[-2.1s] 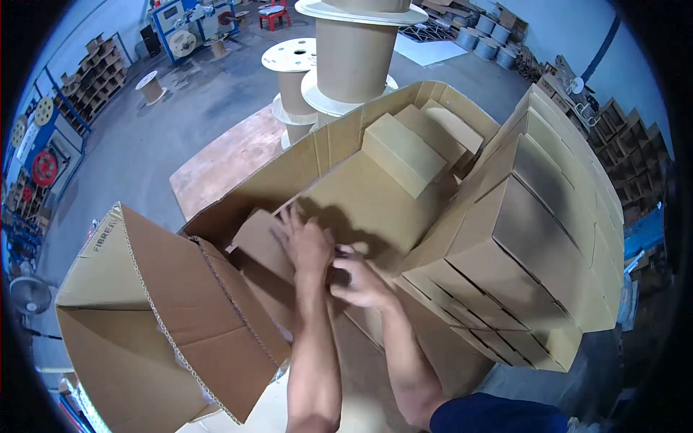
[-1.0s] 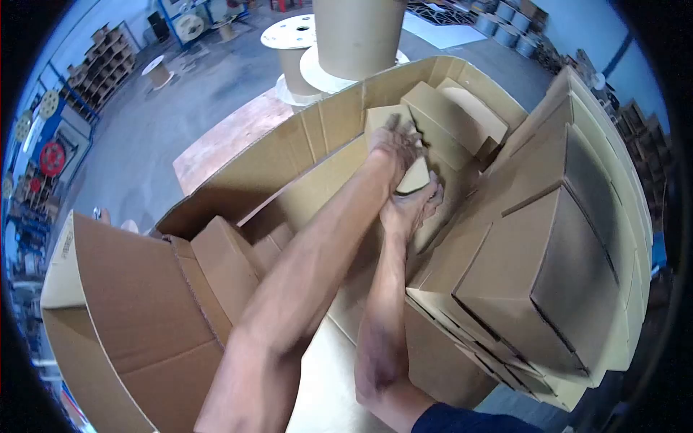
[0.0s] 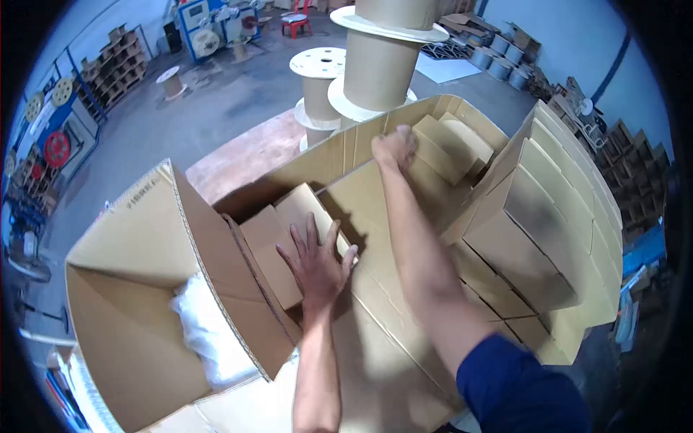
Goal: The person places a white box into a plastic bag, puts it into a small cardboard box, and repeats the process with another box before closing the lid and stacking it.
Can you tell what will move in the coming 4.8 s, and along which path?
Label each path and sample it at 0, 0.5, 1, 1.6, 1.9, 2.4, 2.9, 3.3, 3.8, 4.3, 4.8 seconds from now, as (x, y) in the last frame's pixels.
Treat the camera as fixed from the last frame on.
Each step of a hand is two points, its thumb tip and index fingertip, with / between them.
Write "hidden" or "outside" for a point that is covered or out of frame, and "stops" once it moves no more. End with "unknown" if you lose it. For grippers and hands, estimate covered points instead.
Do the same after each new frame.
small cardboard box: (439, 149) (441, 148) (390, 179) (305, 148) (260, 225) (305, 298) stops
small cardboard box: (468, 139) (468, 139) (468, 139) (468, 139) (468, 139) (468, 139) (454, 141) (421, 151) (357, 213) (354, 423) outside
left hand: (353, 249)/(336, 224) (354, 248)/(336, 224) (353, 249)/(336, 223) (337, 284)/(319, 264) (373, 343)/(361, 324) (361, 266)/(359, 242) (365, 274)/(361, 250) (362, 265)/(363, 249) (384, 303)/(379, 282) (386, 375)/(356, 383) outside
right hand: (382, 139)/(401, 128) (435, 143)/(448, 129) (375, 197)/(404, 165) (309, 194)/(336, 145) (253, 266)/(274, 217) (423, 121)/(433, 123) (447, 142)/(459, 120) (420, 161)/(430, 156) (350, 196)/(386, 154) (365, 337)/(456, 299) outside/(335, 412)

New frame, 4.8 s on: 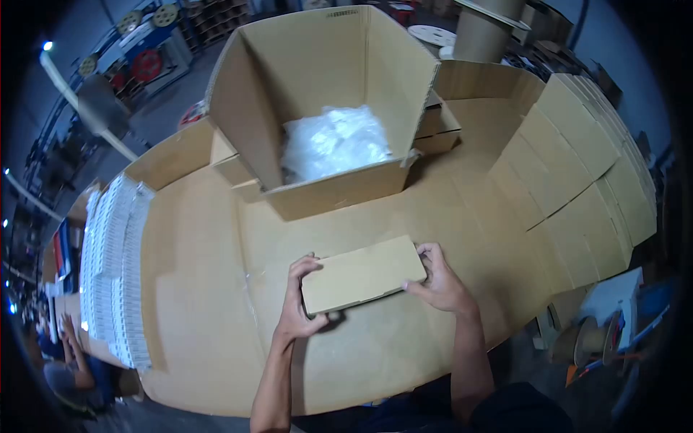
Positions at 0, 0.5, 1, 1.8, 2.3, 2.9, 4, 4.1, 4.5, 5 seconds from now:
small cardboard box: (363, 276) (333, 312) (329, 302) (343, 299) (334, 299) (339, 234) (331, 217) stops
left hand: (334, 314)/(315, 263) (286, 291)/(293, 283) (283, 282)/(277, 272) (327, 303)/(284, 268) (260, 309)/(258, 269) (276, 244)/(286, 234) (154, 328)/(138, 316) (128, 316)/(114, 307) (103, 288)/(94, 275) (108, 299)/(101, 291)
right hand: (404, 280)/(416, 250) (373, 304)/(391, 277) (371, 311)/(387, 281) (371, 301)/(373, 255) (400, 265)/(392, 244) (396, 207)/(390, 193) (202, 308)/(189, 292) (163, 306)/(149, 295) (111, 269)/(97, 262) (111, 275)/(93, 263)

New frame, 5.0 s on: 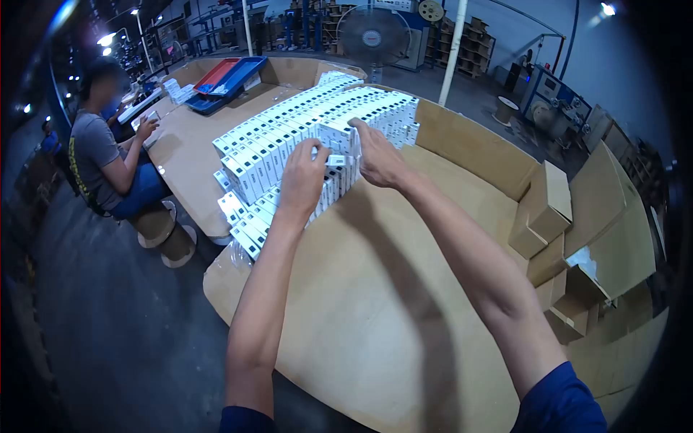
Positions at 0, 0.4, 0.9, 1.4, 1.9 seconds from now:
small white box: (328, 160) (478, 267) (624, 301) (632, 255) (649, 269)
clear plastic bag: hidden hidden hidden (567, 249) (626, 241)
left hand: (323, 168)/(329, 152) (438, 293)/(454, 288) (617, 282)/(612, 279) (563, 238)/(565, 233) (626, 230)/(623, 224)
right hand: (361, 156)/(354, 122) (480, 281)/(469, 249) (607, 308)/(606, 303) (620, 257)/(617, 249) (632, 265)/(638, 252)

